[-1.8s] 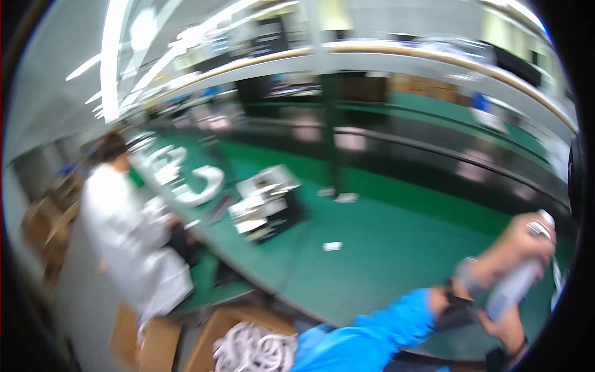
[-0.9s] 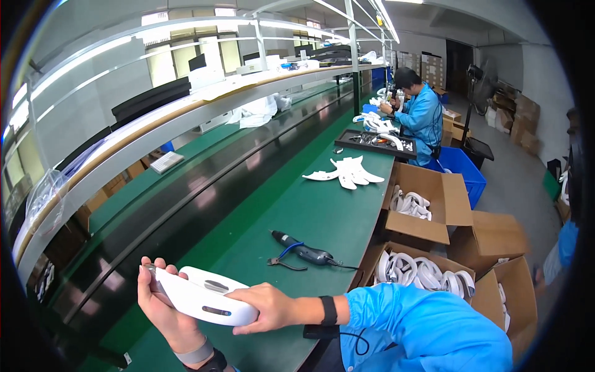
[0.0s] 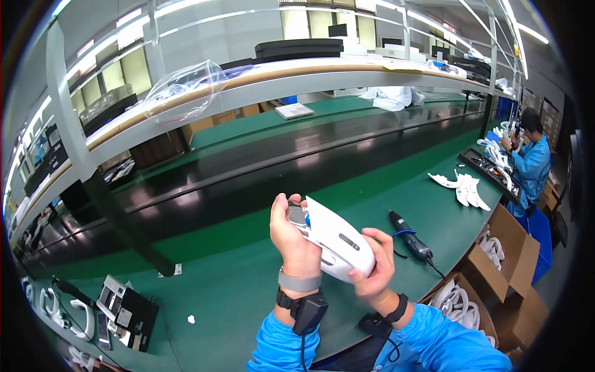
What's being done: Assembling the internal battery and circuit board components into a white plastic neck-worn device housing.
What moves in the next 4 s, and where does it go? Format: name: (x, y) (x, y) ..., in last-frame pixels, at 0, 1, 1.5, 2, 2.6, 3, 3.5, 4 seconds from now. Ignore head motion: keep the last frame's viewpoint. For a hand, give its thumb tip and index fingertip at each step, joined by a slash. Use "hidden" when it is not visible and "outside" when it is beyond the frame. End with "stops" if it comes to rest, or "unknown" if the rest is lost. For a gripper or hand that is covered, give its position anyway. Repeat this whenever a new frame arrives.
white U-shaped neck device with blue battery: (327, 246) (324, 242) (302, 243) (298, 259) (322, 241) (302, 236) (319, 236) (356, 242)
white curved cover panel with slot: (339, 238) (362, 193) (331, 216) (356, 223) stops
left hand: (280, 196)/(286, 196) (264, 199)/(269, 202) (244, 197)/(249, 191) (244, 212)/(271, 181) (237, 195)/(282, 191) (254, 191)/(276, 173) (272, 188)/(287, 172) (341, 250)/(328, 215)
right hand: (347, 269)/(363, 236) (371, 223)/(371, 206) (333, 239)/(335, 228) (327, 282)/(313, 271) (343, 235)/(336, 231) (318, 284)/(313, 273) (343, 285)/(324, 251) (385, 275)/(356, 256)

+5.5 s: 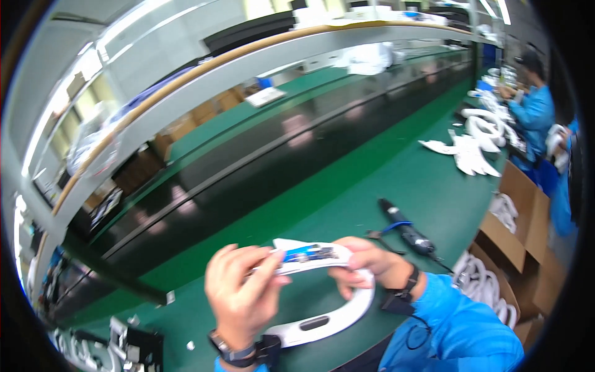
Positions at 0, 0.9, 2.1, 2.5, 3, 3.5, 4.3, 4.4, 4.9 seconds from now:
white U-shaped neck device with blue battery: (321, 259) (278, 272) (283, 280) (272, 290) (277, 307) (274, 306) (305, 259) (289, 267) (247, 291)
left hand: (289, 275)/(277, 255) (229, 256)/(216, 221) (243, 262)/(250, 231) (237, 271)/(232, 243) (232, 269)/(240, 263) (211, 278)/(220, 265) (213, 307)/(218, 280) (180, 310)/(217, 291) (170, 253)/(175, 238)
right hand: (348, 261)/(321, 270) (303, 313)/(285, 293) (299, 297)/(303, 291) (287, 303)/(285, 296) (291, 306)/(290, 301) (292, 302)/(287, 298) (280, 320)/(285, 310) (278, 338)/(284, 325) (283, 325)/(274, 296)

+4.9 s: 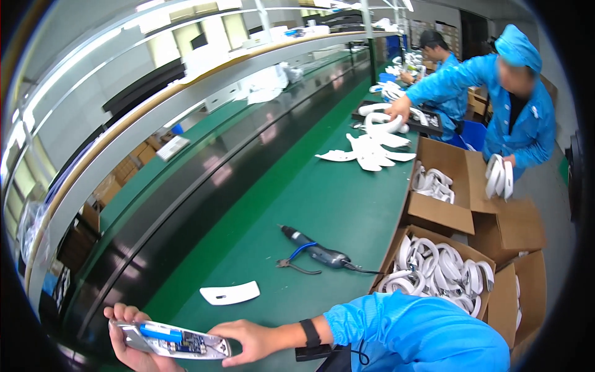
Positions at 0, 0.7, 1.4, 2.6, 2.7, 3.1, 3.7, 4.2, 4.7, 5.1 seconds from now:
white U-shaped neck device with blue battery: (177, 341) (187, 341) (201, 342) (200, 349) (200, 348) (191, 342) (182, 341) (177, 335) (182, 336) (172, 337)
left hand: (107, 320)/(106, 308) (121, 312)/(129, 307) (132, 311)/(140, 305) (137, 304)/(146, 300) (136, 305)/(145, 301) (130, 308)/(132, 289) (120, 310)/(117, 291) (125, 306)/(123, 286) (131, 306)/(131, 288) (119, 306)/(119, 293)
right hand: (225, 363)/(207, 341) (243, 362)/(231, 356) (246, 361)/(234, 355) outside outside outside/(241, 367) (237, 367)/(221, 356) outside/(238, 361) outside/(232, 364) (223, 357)/(208, 340)

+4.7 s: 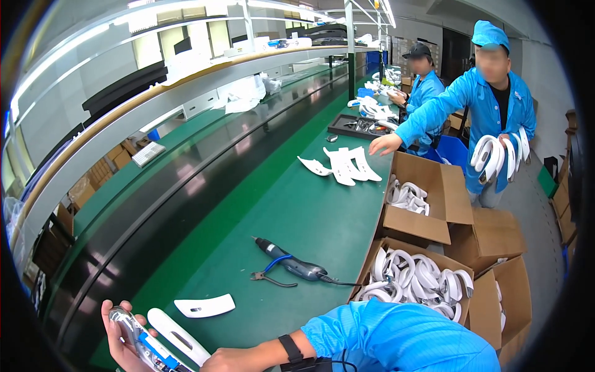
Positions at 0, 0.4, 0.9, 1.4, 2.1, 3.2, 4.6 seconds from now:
white U-shaped neck device with blue battery: (160, 350) (149, 350) (159, 352) (151, 342) (144, 331) (156, 333) (162, 324)
left hand: (106, 316)/(105, 297) (94, 316)/(93, 302) (98, 316)/(94, 299) (124, 330)/(118, 305) (114, 312)/(113, 296) (101, 317)/(116, 296) (110, 314)/(111, 283)
right hand: outside (204, 371)/(187, 354) outside/(201, 368) outside/(208, 369) outside/(200, 365) (209, 358)/(191, 344) (212, 360)/(205, 348)

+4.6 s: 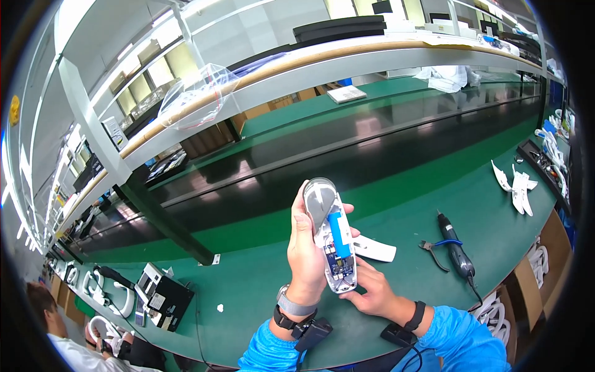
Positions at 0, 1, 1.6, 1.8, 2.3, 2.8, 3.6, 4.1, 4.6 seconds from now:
white U-shaped neck device with blue battery: (335, 242) (329, 250) (331, 253) (331, 254) (327, 252) (326, 258) (289, 285) (281, 286) (280, 277)
white curved cover panel with slot: (372, 248) (372, 248) (372, 248) (372, 248) (372, 248) (372, 248) (372, 248) (331, 249) (317, 275)
left hand: (299, 210)/(311, 185) (298, 214)/(315, 195) (298, 216)/(326, 204) (298, 216)/(325, 205) (298, 213)/(323, 204) (296, 221)/(320, 212) (257, 289)/(294, 276) (310, 297)/(294, 284) (324, 290)/(291, 275)
right hand: (340, 295)/(344, 281) (338, 304)/(346, 288) (338, 310)/(343, 289) (337, 311)/(345, 291) (336, 307)/(332, 292) (337, 308)/(330, 300) (348, 277)/(347, 264) (353, 275)/(350, 264) (347, 300)/(343, 286)

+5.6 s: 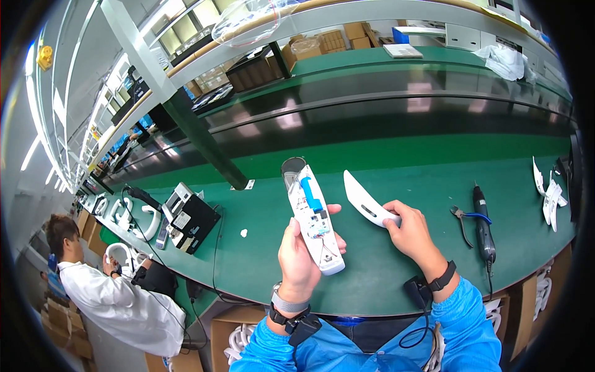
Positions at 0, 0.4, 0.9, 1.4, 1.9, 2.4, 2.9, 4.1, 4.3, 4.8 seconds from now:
white U-shaped neck device with blue battery: (314, 221) (316, 223) (319, 258) (303, 306) (297, 309) (297, 308) (299, 306) (296, 295) (297, 249) (289, 243)
white curved cover panel with slot: (368, 205) (369, 211) (336, 250) (336, 250) (336, 250) (336, 250) (336, 250) (336, 250) (336, 250) (357, 231)
left hand: (291, 217)/(324, 203) (290, 221)/(322, 210) (278, 249)/(290, 234) (284, 284)/(261, 230) (277, 297)/(267, 230) (275, 297)/(269, 231) (279, 290)/(264, 227) (271, 272)/(248, 231) (274, 284)/(287, 248) (296, 273)/(294, 241)
right hand: (387, 220)/(387, 210) (390, 213)/(391, 193) (325, 317)/(322, 256) (300, 353)/(306, 281) (298, 365)/(306, 289) (296, 365)/(305, 288) (298, 362)/(307, 285) (298, 348)/(304, 275) (298, 304)/(310, 238) (372, 245)/(379, 211)

